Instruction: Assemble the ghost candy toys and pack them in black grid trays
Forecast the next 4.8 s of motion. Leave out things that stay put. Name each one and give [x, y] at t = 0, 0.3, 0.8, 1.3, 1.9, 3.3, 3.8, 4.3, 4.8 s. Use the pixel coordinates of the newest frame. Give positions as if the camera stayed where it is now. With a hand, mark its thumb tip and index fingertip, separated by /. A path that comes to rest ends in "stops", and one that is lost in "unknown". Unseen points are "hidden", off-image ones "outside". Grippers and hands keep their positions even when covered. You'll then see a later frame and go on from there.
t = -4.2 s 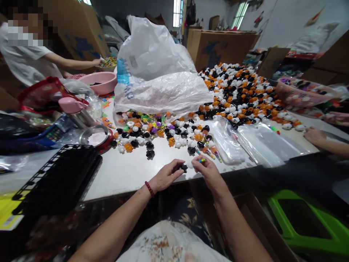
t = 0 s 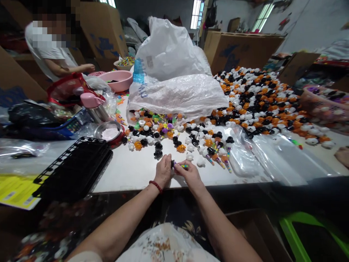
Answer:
black ghost head: [172, 164] [173, 166] [228, 140] [232, 142] stops
candy tube with purple collar: [181, 167] [180, 168] [226, 145] [226, 139] stops
white ghost head: [190, 156] [190, 156] [189, 150] [167, 160] [169, 168] hidden hidden hidden hidden
candy tube with black collar: hidden hidden hidden [176, 132] [180, 167] hidden hidden hidden hidden
orange ghost head: [181, 148] [181, 148] [181, 148] [181, 148] [181, 148] hidden [160, 162] [172, 170] [173, 175]
candy tube with purple collar: hidden hidden hidden hidden hidden [171, 128] [173, 138] [182, 168] [180, 175]
left hand: [170, 155]/[170, 164] [171, 157]/[172, 164] [189, 162]/[196, 153] [171, 159]/[170, 159] [168, 160]/[171, 165] unknown
right hand: [175, 165]/[177, 166] [175, 165]/[177, 168] [219, 141]/[223, 137] [177, 139]/[172, 137] [179, 169]/[175, 162] [171, 135]/[168, 135] [175, 143]/[171, 139] [183, 167]/[178, 165] [178, 174]/[175, 175]

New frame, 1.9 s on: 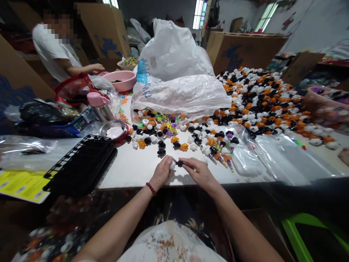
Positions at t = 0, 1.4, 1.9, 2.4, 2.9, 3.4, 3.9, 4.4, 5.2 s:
orange ghost head: [184, 147] hidden [164, 160] [175, 167] [176, 172] [182, 174] [186, 177] [214, 139] hidden
candy tube with purple collar: hidden [174, 127] [177, 137] [186, 165] [184, 172] [192, 173] [195, 177] [218, 145] hidden
white ghost head: [204, 161] [204, 161] [204, 161] [204, 161] [204, 161] [204, 161] [204, 161] [199, 156] [154, 161]
right hand: [183, 166]/[179, 159] [174, 134]/[172, 134] [178, 141]/[175, 137] [187, 164]/[182, 163] [182, 171]/[179, 172] [190, 173]/[188, 170] [193, 174]/[192, 175] [211, 141]/[210, 139] [170, 152]/[168, 147]

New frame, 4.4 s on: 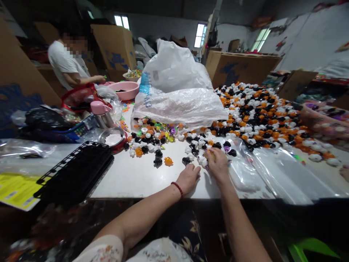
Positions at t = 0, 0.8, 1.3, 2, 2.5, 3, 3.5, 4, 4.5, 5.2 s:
white ghost head: [196, 167] [150, 171] [163, 178] hidden hidden hidden hidden hidden hidden hidden
candy tube with black collar: hidden [166, 162] [173, 179] [213, 149] hidden hidden hidden hidden hidden hidden
orange ghost head: [168, 162] [168, 162] [168, 162] [170, 163] [164, 167] [157, 171] [156, 172] [160, 180] [165, 184] [168, 186]
candy tube with white collar: hidden hidden hidden hidden hidden [169, 142] [172, 154] [174, 178] [177, 182] [178, 187]
candy tube with purple collar: hidden hidden [172, 132] [172, 132] [172, 132] [168, 137] [183, 147] [189, 178] [189, 182] [191, 183]
left hand: [199, 176]/[201, 171] [147, 165]/[150, 170] [162, 172]/[162, 180] [173, 168]/[173, 161] [166, 175]/[170, 170] [161, 171]/[161, 166] [156, 170]/[156, 168] [161, 171]/[162, 176] [166, 174]/[166, 181] [172, 175]/[170, 183]
right hand: [208, 152]/[207, 150] [166, 163]/[164, 157] [173, 181]/[170, 176] [211, 151]/[212, 148] [170, 136]/[171, 136] [171, 141]/[170, 138] [176, 153]/[178, 153] [176, 178]/[176, 176] [175, 185]/[177, 181] [177, 185]/[178, 185]

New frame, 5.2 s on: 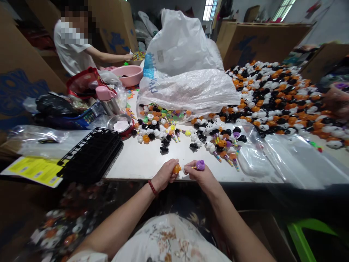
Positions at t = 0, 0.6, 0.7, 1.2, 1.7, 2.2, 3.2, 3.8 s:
orange ghost head: [177, 169] [183, 154] [204, 136] [219, 141] [219, 141] [219, 141] [219, 141] hidden
candy tube with white collar: [186, 170] [192, 155] [212, 141] hidden hidden hidden hidden hidden
black ghost head: [164, 150] [164, 150] [163, 150] [161, 151] [170, 157] [174, 160] [178, 152] [228, 132]
candy tube with purple collar: [200, 166] [207, 158] [230, 148] [189, 159] [175, 164] [180, 165] [187, 155] [220, 131]
black ghost head: [165, 143] [165, 143] [165, 143] [165, 143] [165, 143] [165, 143] [165, 143] [158, 146]
left hand: [180, 159]/[178, 166] [172, 151]/[175, 160] [170, 149]/[168, 152] [164, 145]/[162, 148] [169, 147]/[173, 153] [174, 150]/[175, 156] [167, 150]/[172, 154] [162, 146]/[160, 145]
right hand: [185, 168]/[186, 168] [195, 155]/[195, 156] [214, 142]/[213, 141] [185, 162]/[184, 162] [176, 168]/[177, 175] [179, 168]/[178, 168] [191, 156]/[188, 153] [173, 139]/[171, 135]

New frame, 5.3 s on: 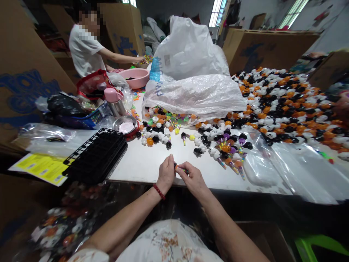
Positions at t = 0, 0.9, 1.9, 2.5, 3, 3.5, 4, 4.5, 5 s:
white ghost head: hidden [164, 141] [171, 162] [178, 169] hidden hidden hidden hidden hidden
candy tube with black collar: hidden [179, 136] [182, 163] [183, 170] hidden hidden hidden hidden hidden
black ghost head: [197, 152] [197, 152] [197, 152] [197, 152] [195, 149] [189, 157] [181, 168] [182, 171] [222, 138]
yellow-tipped candy tube with black collar: hidden hidden [182, 150] [182, 150] [190, 140] [187, 147] [193, 161] [192, 167] [232, 146]
left hand: [172, 154]/[175, 165] [167, 148]/[168, 145] [173, 154]/[172, 160] [176, 157]/[179, 166] [199, 158]/[203, 154] unknown
right hand: [177, 168]/[176, 171] [183, 141]/[180, 136] [184, 164]/[181, 160] [186, 166]/[184, 168] [194, 136]/[192, 134] [186, 144]/[187, 145] [190, 158]/[192, 160] [188, 165]/[190, 168] [225, 144]/[224, 144]

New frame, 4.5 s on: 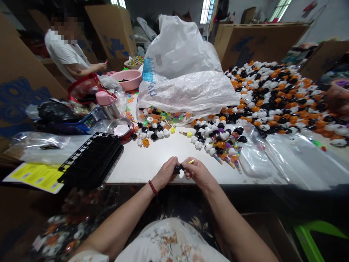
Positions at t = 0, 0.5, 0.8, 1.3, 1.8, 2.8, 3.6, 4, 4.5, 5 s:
black ghost head: [177, 169] [215, 134] hidden hidden hidden hidden hidden hidden hidden hidden
yellow-tipped candy tube with black collar: [187, 164] [224, 140] [218, 137] hidden hidden hidden hidden hidden hidden hidden
white ghost head: [198, 146] [198, 146] [194, 140] [169, 159] [174, 164] [219, 117] hidden hidden hidden hidden
candy tube with yellow collar: [187, 134] [187, 134] [187, 134] [180, 132] [182, 159] [225, 124] stops
candy tube with yellow collar: [173, 130] [173, 130] [173, 130] [173, 130] [173, 130] [173, 130] [173, 130] [169, 136] [168, 153] [168, 155]
left hand: [177, 157]/[178, 166] [192, 151]/[193, 148] [199, 153]/[202, 149] [175, 159]/[171, 154] [179, 168]/[178, 160] [172, 157]/[171, 156] [161, 148]/[162, 146] [156, 144]/[161, 147] [157, 143]/[163, 150] [158, 144]/[164, 152]
right hand: [182, 163]/[186, 166] [218, 140]/[218, 140] [212, 137]/[212, 134] [182, 135]/[180, 135] [181, 157]/[183, 158] [223, 125]/[226, 121] [172, 140]/[166, 132] [171, 138]/[168, 136] [169, 154]/[164, 151] [167, 155]/[165, 157]

